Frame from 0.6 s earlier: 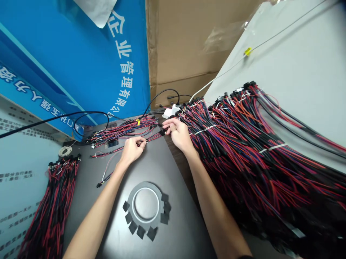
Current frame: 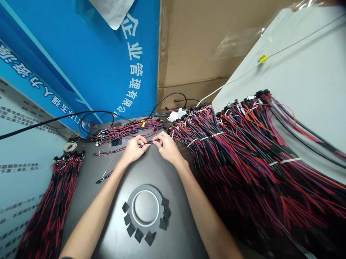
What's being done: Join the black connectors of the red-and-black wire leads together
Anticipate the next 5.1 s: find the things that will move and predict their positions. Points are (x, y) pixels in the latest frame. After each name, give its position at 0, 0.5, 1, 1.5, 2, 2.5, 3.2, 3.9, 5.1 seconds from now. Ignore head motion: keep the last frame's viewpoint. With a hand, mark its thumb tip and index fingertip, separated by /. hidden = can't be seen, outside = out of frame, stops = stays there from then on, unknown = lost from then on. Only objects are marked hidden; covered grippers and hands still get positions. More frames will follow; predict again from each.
red-and-black wire lead with black connectors: (144, 145) (142, 147) (140, 148) (142, 149) (142, 148) (143, 148) (143, 149) (142, 145) (142, 155)
left hand: (148, 146)/(147, 144) (142, 148)/(145, 148) (137, 151)/(143, 150) (140, 150)/(145, 151) (140, 150)/(145, 151) (140, 150)/(146, 149) (142, 150)/(146, 151) (146, 145)/(145, 146) (145, 155)/(144, 157)
right hand: (155, 142)/(152, 142) (159, 138)/(154, 139) (167, 136)/(160, 137) (173, 130)/(167, 130) (173, 130)/(166, 130) (155, 147)/(150, 145) (153, 146)/(149, 145) (149, 154)/(151, 159) (148, 151)/(149, 156)

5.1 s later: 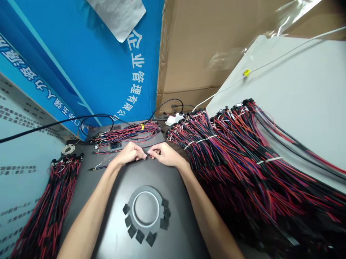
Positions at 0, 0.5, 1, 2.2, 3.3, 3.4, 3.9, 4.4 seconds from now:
right hand: (148, 153)/(149, 158) (148, 155)/(147, 156) (150, 153)/(149, 154) (159, 145)/(165, 138) (154, 150)/(156, 143) stops

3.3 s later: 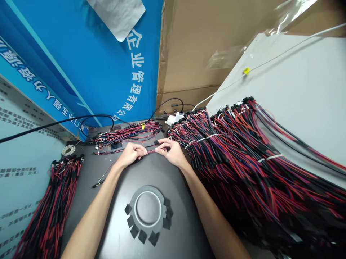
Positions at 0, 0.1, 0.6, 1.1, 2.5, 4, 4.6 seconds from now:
right hand: (155, 150)/(156, 143) (155, 150)/(156, 143) (156, 151)/(157, 144) (156, 151)/(159, 143) (164, 145)/(165, 137) (161, 139)/(160, 140) (153, 147)/(148, 141)

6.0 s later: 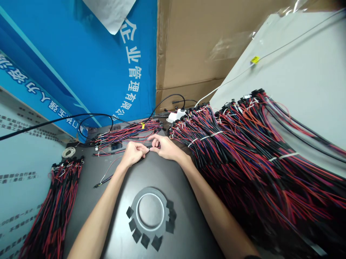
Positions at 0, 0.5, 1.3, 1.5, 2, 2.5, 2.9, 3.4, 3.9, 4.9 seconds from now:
right hand: (151, 150)/(148, 141) (161, 144)/(156, 138) (173, 128)/(167, 124) (177, 125)/(172, 121) (156, 146)/(149, 141) (157, 149)/(150, 145) (157, 149)/(150, 144) (154, 149)/(151, 141) (155, 147)/(154, 146) (156, 148)/(152, 151)

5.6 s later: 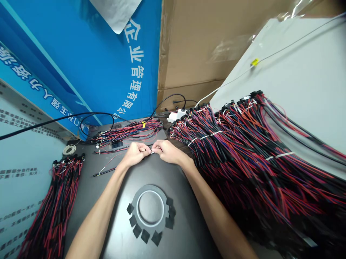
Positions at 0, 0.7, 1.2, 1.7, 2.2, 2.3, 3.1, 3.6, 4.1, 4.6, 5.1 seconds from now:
right hand: (156, 150)/(153, 152) (158, 150)/(155, 153) (155, 147)/(154, 151) (154, 147)/(152, 150) (153, 148)/(151, 150) (152, 150)/(151, 150) (152, 146)/(152, 150) (153, 144)/(153, 149) (152, 146)/(149, 146) (153, 146)/(152, 150) (156, 149)/(152, 151)

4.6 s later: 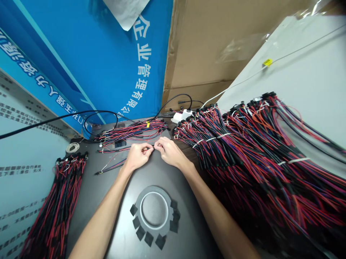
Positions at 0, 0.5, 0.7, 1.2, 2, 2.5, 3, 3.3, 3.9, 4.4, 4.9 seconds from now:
left hand: (152, 150)/(153, 151) (152, 152)/(153, 154) (152, 151)/(154, 153) (153, 150)/(153, 153) (151, 153)/(152, 153) (150, 153)/(152, 148) (149, 152)/(152, 148) (149, 151)/(152, 149) (149, 153)/(152, 150) (144, 154)/(147, 153) (147, 152)/(147, 155)
right hand: (157, 146)/(155, 150) (160, 149)/(156, 151) (160, 149)/(156, 151) (158, 147)/(156, 150) (151, 150)/(155, 154) (152, 149)/(155, 157) (150, 149)/(154, 156) (150, 149)/(153, 154) stops

